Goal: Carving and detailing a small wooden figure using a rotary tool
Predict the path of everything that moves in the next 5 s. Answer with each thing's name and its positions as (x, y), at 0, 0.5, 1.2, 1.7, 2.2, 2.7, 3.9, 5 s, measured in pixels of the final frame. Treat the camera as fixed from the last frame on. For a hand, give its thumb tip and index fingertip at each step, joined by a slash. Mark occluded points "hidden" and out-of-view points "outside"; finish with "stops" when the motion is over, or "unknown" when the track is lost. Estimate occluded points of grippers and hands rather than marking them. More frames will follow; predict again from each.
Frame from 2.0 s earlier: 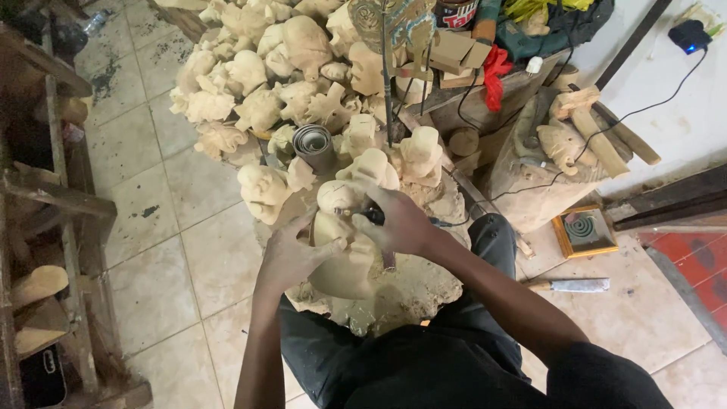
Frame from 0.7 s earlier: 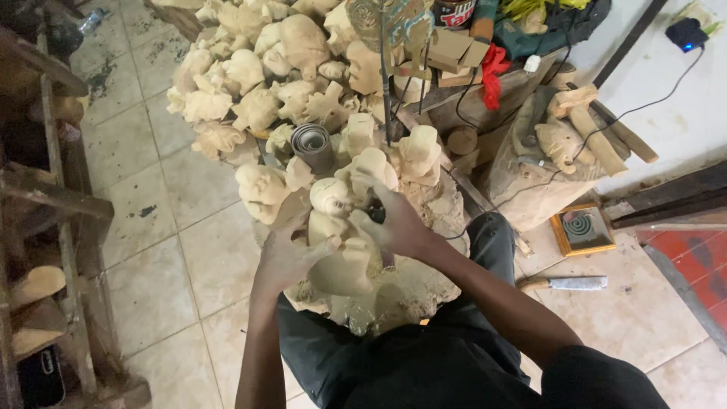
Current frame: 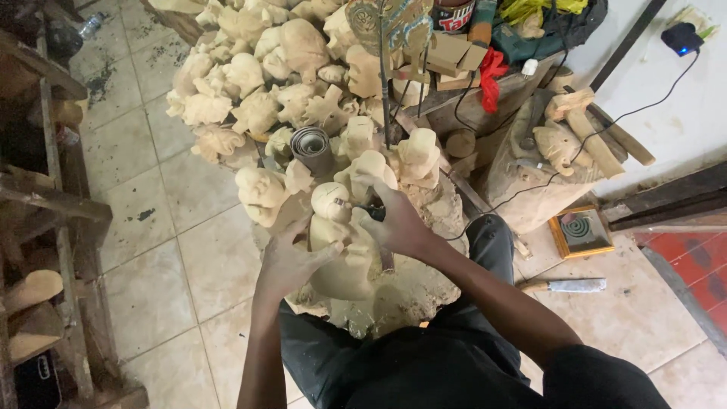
left hand: (345, 245)/(317, 213) (344, 251)/(318, 213) (343, 248)/(314, 212) (351, 247)/(317, 211) (357, 252)/(329, 210) (355, 263)/(330, 222) (366, 253)/(332, 221) (368, 245)/(327, 214)
right hand: (357, 213)/(357, 185) (353, 213)/(349, 178) (361, 214)/(356, 183) (363, 210)/(362, 181) (363, 213)/(360, 187) (360, 227)/(370, 212) (358, 224)/(366, 210) (358, 228)/(371, 220)

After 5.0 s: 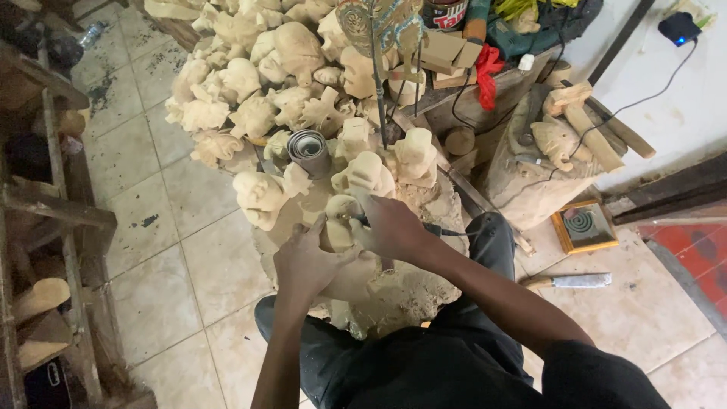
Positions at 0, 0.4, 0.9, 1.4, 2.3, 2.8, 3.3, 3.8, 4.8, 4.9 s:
black corded rotary tool: (381, 224) (383, 225) (385, 226) (383, 229) (380, 206) (374, 222) (379, 205) (373, 220) stops
right hand: (354, 230)/(367, 222) (359, 230)/(367, 225) (357, 224)/(367, 218) (355, 225)/(366, 213) (362, 209)/(372, 201) (352, 227)/(365, 217) (364, 207)/(364, 186) (351, 226)/(362, 216) (356, 215)/(366, 205) (356, 220)/(365, 208)

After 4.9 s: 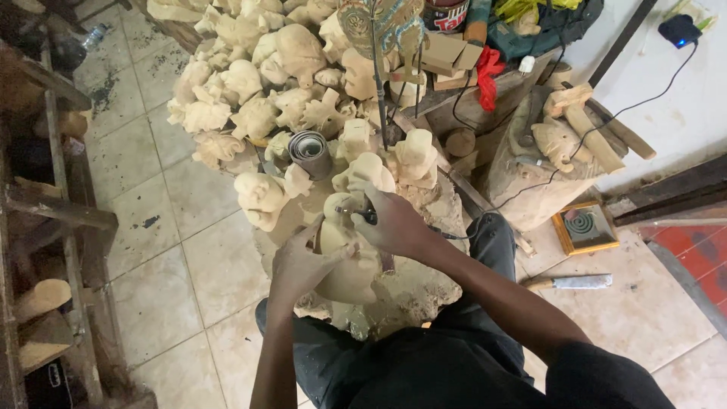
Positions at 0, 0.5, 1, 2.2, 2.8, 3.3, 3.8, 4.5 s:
black corded rotary tool: (370, 215) (376, 211) (375, 210) (382, 204) (378, 208) (379, 204) (379, 204) (379, 213)
right hand: (355, 219)/(364, 208) (354, 216)/(366, 198) (354, 213)/(364, 198) (367, 205)/(368, 181) (363, 213)/(364, 189) (366, 208)/(366, 183) (366, 209)/(368, 187) (360, 216)/(366, 194)

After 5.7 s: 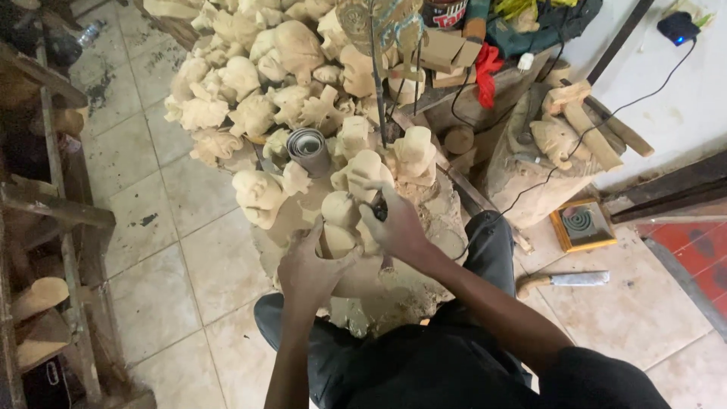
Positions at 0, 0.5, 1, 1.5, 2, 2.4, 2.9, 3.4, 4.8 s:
carved wooden seated figure: (343, 241) (342, 242) (343, 243) (336, 285) (338, 289) (338, 290) (338, 289) (386, 308) (321, 223)
black corded rotary tool: (379, 210) (377, 213) (374, 210) (386, 215) (385, 221) (385, 220) (384, 220) (374, 245) (385, 205)
left hand: (365, 248)/(321, 217) (365, 248)/(318, 216) (356, 248)/(316, 213) (337, 286)/(324, 243) (344, 292)/(332, 242) (347, 294)/(333, 242) (346, 291)/(332, 243) (359, 296)/(351, 286) (333, 219)/(327, 221)
right hand: (362, 211)/(364, 194) (354, 217)/(367, 210) (352, 217)/(362, 207) (369, 220)/(359, 208) (366, 228)/(351, 221) (367, 229)/(351, 224) (368, 229)/(351, 224) (364, 259)/(367, 259) (371, 204)/(377, 204)

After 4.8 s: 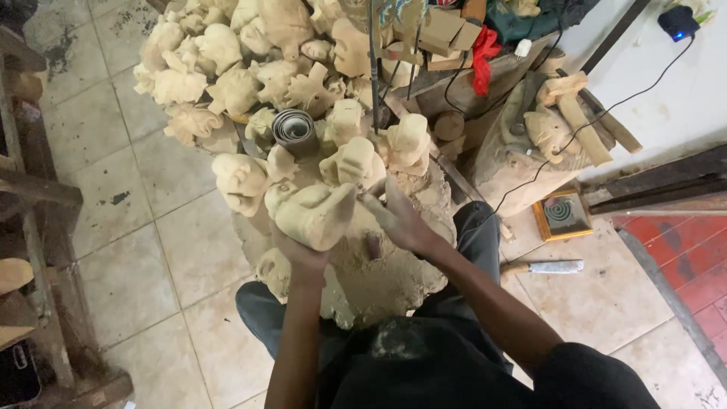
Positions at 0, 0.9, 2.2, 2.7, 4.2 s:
black corded rotary tool: (379, 199) (368, 218) (368, 229) (371, 225) (361, 220)
left hand: (322, 210)/(315, 211) (307, 209)/(307, 207) (278, 208)/(286, 198) (267, 207)/(278, 194) (251, 206)/(265, 190)
right hand: (365, 198)/(371, 197) (350, 218)/(356, 217) (350, 233)/(353, 235) (351, 233)/(355, 232) (343, 228)/(345, 226)

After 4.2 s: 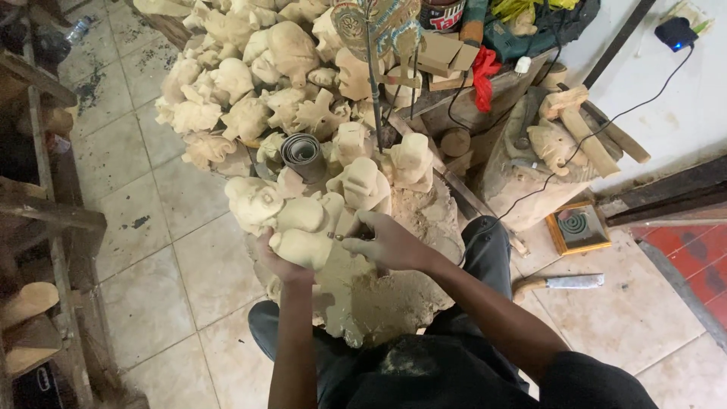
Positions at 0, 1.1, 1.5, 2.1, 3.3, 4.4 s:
carved wooden seated figure: (301, 228) (292, 217) (290, 216) (291, 215) (293, 220) (290, 221)
black corded rotary tool: (362, 233) (354, 214) (352, 218) (354, 220) (354, 218) (349, 227)
left hand: (257, 224)/(271, 208) (257, 211)/(272, 196) (252, 212)/(269, 194) (252, 212)/(268, 191) (256, 212)/(272, 194) (253, 226)/(270, 203)
right hand: (344, 242)/(346, 240) (335, 221)/(337, 216) (334, 226)/(334, 221) (334, 226)/(337, 223) (337, 226)/(339, 224) (332, 240)/(336, 236)

